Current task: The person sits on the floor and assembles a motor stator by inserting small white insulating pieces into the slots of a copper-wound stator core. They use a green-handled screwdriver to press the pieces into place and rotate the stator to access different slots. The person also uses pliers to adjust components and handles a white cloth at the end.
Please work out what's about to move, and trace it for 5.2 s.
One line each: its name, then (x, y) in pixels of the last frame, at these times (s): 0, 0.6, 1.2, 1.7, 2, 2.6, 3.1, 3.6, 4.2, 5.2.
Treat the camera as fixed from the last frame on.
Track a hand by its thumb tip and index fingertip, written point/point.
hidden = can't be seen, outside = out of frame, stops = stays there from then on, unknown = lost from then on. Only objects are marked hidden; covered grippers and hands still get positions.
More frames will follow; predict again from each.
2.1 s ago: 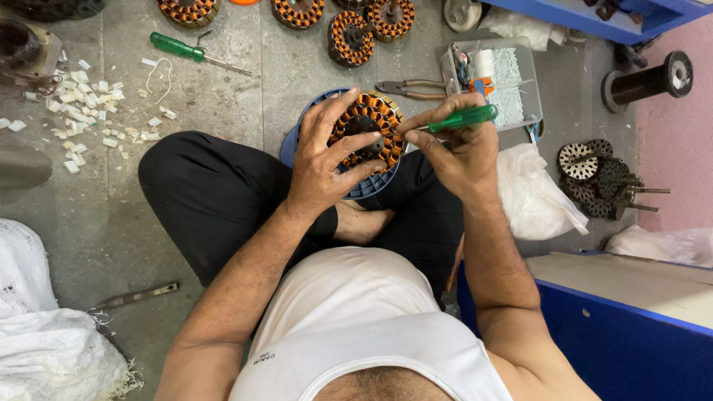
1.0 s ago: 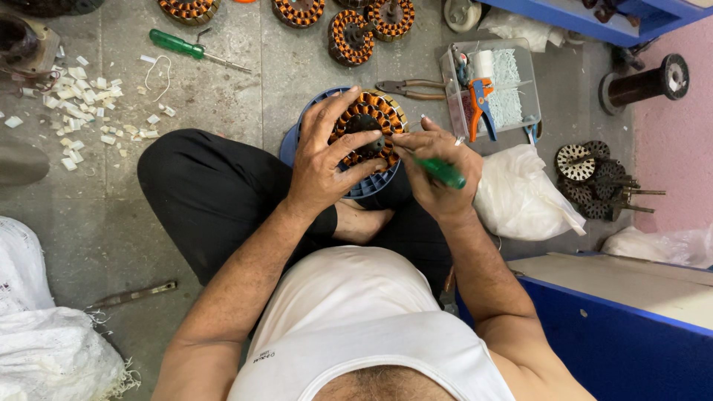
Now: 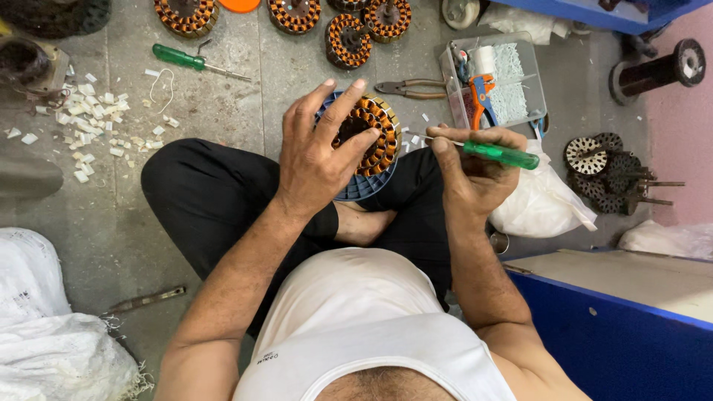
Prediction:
green-handled screwdriver: (479, 148) (470, 154) stops
left hand: (367, 143)/(372, 133) (369, 145)/(365, 139) (372, 146)/(370, 142) (374, 151)/(369, 144) (361, 150)/(352, 137) (358, 158)/(351, 144) (364, 147)/(356, 142) (366, 144)/(355, 139) (372, 149)/(362, 143) (366, 147)/(361, 143)
right hand: (441, 139)/(481, 132) (433, 147)/(470, 140) stops

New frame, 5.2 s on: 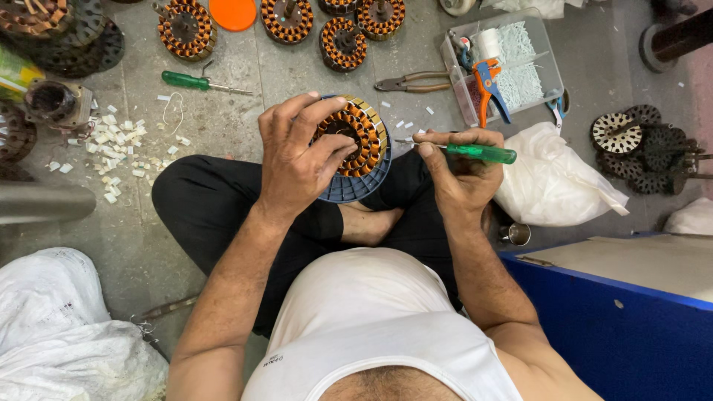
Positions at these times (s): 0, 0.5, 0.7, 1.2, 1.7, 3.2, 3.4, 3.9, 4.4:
copper-wound stator: (349, 136) (354, 130) (353, 132) (353, 131) (356, 129) (343, 132) (336, 133) (322, 125) (309, 88)
round blue plastic stand: (339, 149) (339, 149) (339, 149) (339, 149) (339, 149) (339, 149) (335, 145) (321, 134) (310, 101)
green-handled screwdriver: (461, 149) (417, 119) (410, 107) (401, 105) (420, 112) (358, 123) (377, 125) (371, 107) (365, 73)
left hand: (355, 151)/(348, 148) (362, 142)/(356, 135) (362, 141)/(357, 133) (362, 142)/(360, 134) (360, 141)/(358, 131) (366, 175)/(321, 121) (352, 187)/(293, 125) (342, 178)/(263, 120) (328, 143)/(234, 82)
right hand: (426, 145)/(459, 135) (393, 132)/(391, 123) (390, 120)/(378, 114) (380, 126)/(375, 114) (395, 119)/(401, 101) (339, 131)/(352, 109) (352, 138)/(363, 109) (362, 107)/(369, 104) (352, 67)/(362, 72)

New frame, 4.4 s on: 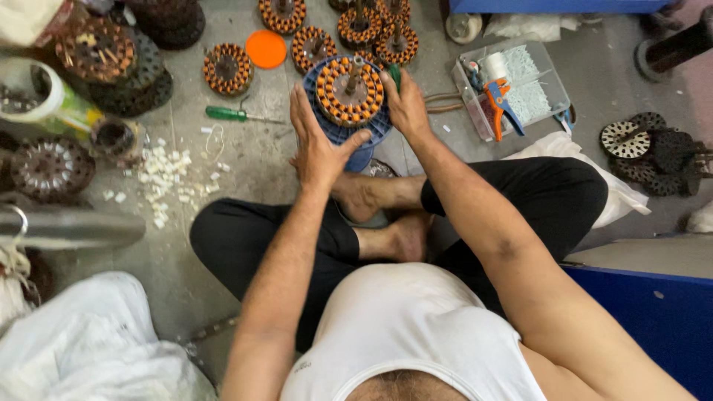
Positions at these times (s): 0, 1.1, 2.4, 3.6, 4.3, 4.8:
copper-wound stator: (350, 91) (374, 77) (394, 127) (394, 136) (392, 132) (394, 128)
round blue plastic stand: (348, 106) (371, 93) (424, 111) stops
green-handled screwdriver: (394, 78) (395, 200) (434, 229) (447, 198) (462, 136) (448, 133)
left hand: (371, 135)/(293, 87) (336, 105)/(320, 76) (406, 155)/(402, 141) (394, 185)/(372, 102) (408, 155)/(387, 137) (409, 141)/(406, 131)
right hand: (384, 73)/(391, 78) (409, 207)/(411, 201) (460, 241)/(466, 231) (461, 213)/(460, 202) (441, 147)/(453, 127) (429, 144)/(443, 118)

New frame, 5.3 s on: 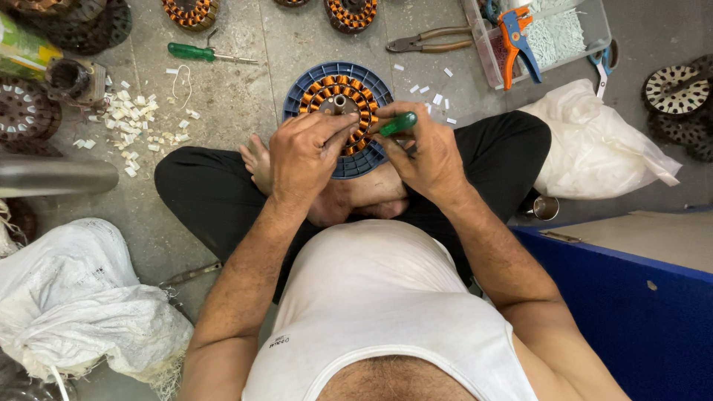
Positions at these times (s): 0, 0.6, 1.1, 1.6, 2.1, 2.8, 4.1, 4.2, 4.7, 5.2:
green-handled screwdriver: (394, 125) (369, 129) (367, 128) (398, 102) (381, 107) (366, 114) (380, 121) (378, 121) (362, 116) (355, 124)
left hand: (357, 130)/(354, 115) (347, 125)/(347, 113) (350, 139)/(341, 122) (355, 131)/(347, 115) (343, 130)/(338, 121) (337, 131)/(334, 120) (349, 125)/(346, 112) (348, 126)/(345, 113) (333, 127)/(333, 113) (335, 125)/(332, 112)
right hand: (377, 138)/(388, 109) (363, 140)/(368, 119) (363, 141)/(370, 122) (377, 121)/(389, 95) (365, 123)/(373, 98) (358, 128)/(360, 107) (361, 134)/(373, 112) (360, 133)/(370, 112) (350, 131)/(358, 112) (351, 135)/(364, 121)

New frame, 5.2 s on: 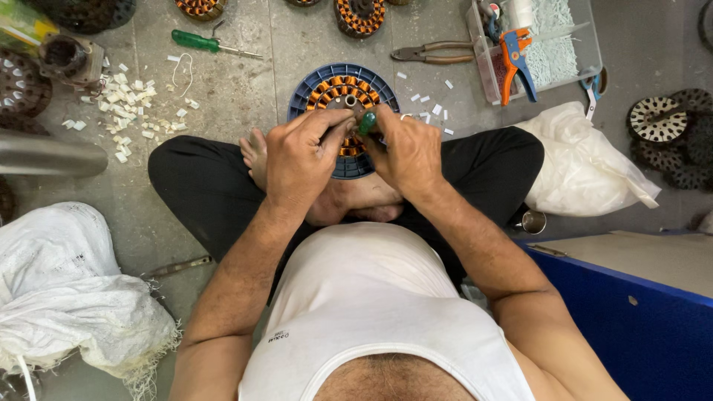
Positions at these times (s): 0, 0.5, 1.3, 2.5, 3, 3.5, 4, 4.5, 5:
copper-wound stator: (345, 115) (346, 111) hidden (349, 109) (361, 105) (353, 125) (355, 118) (364, 119) (357, 119)
green-handled screwdriver: (365, 124) (366, 120) (384, 126) (372, 132) (394, 123) (445, 86) (426, 92) stops
clear plastic compartment box: (534, 42) (534, 42) (534, 42) (534, 42) (534, 42) (534, 42) (534, 42) (542, 54) (494, 58)
orange and blue wire stripper: (516, 59) (516, 59) (516, 59) (516, 59) (516, 59) (516, 59) (516, 59) (520, 68) (514, 90)
right hand: (360, 134)/(374, 122) (363, 133)/(372, 112) (366, 140)/(378, 119) (364, 145)/(377, 133) (365, 143)/(377, 123) (441, 109)/(439, 100) (489, 84)/(495, 79) (482, 82)/(481, 82) (497, 118)/(492, 112)

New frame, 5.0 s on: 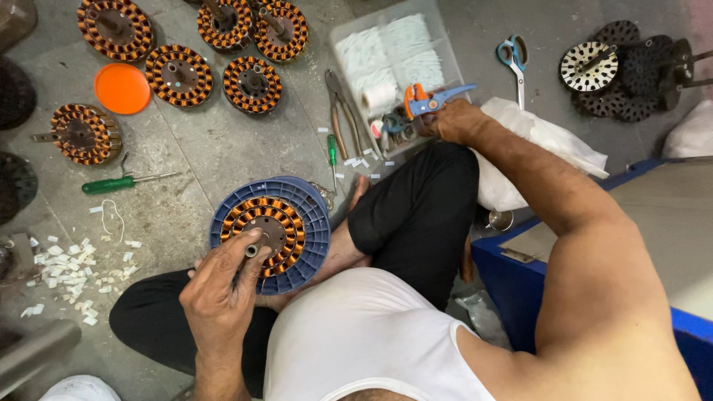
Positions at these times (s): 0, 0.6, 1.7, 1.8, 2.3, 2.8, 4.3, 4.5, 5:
copper-wound stator: (263, 235) (263, 226) (238, 193) (238, 193) (238, 193) (238, 193) (232, 200) (228, 199) (217, 209)
clear plastic compartment box: (399, 78) (390, 58) stops
orange and blue wire stripper: (429, 101) (430, 38) (422, 33) stops
brown-handled pliers: (341, 109) (333, 121) (333, 121) (333, 121) (333, 121) (333, 121) (333, 121) hidden hidden
small white insulating sleeve: hidden hidden (388, 22) (394, 19) (344, 100) (330, 121) hidden hidden hidden
left hand: (267, 252)/(254, 231) (264, 248)/(249, 227) (187, 231)/(210, 224) (187, 228)/(203, 216) (196, 246)/(208, 228) (206, 264)/(216, 250) (238, 246)/(222, 214) (268, 230)/(235, 201) (250, 200)/(240, 196)
right hand: (433, 123)/(427, 118) (459, 59)/(448, 39) (395, 34)/(392, 23) (400, 29)/(397, 19) (354, 100)/(351, 89) (333, 128)/(332, 119) (263, 204)/(259, 193) (257, 194)/(259, 179) (252, 188)/(257, 178)

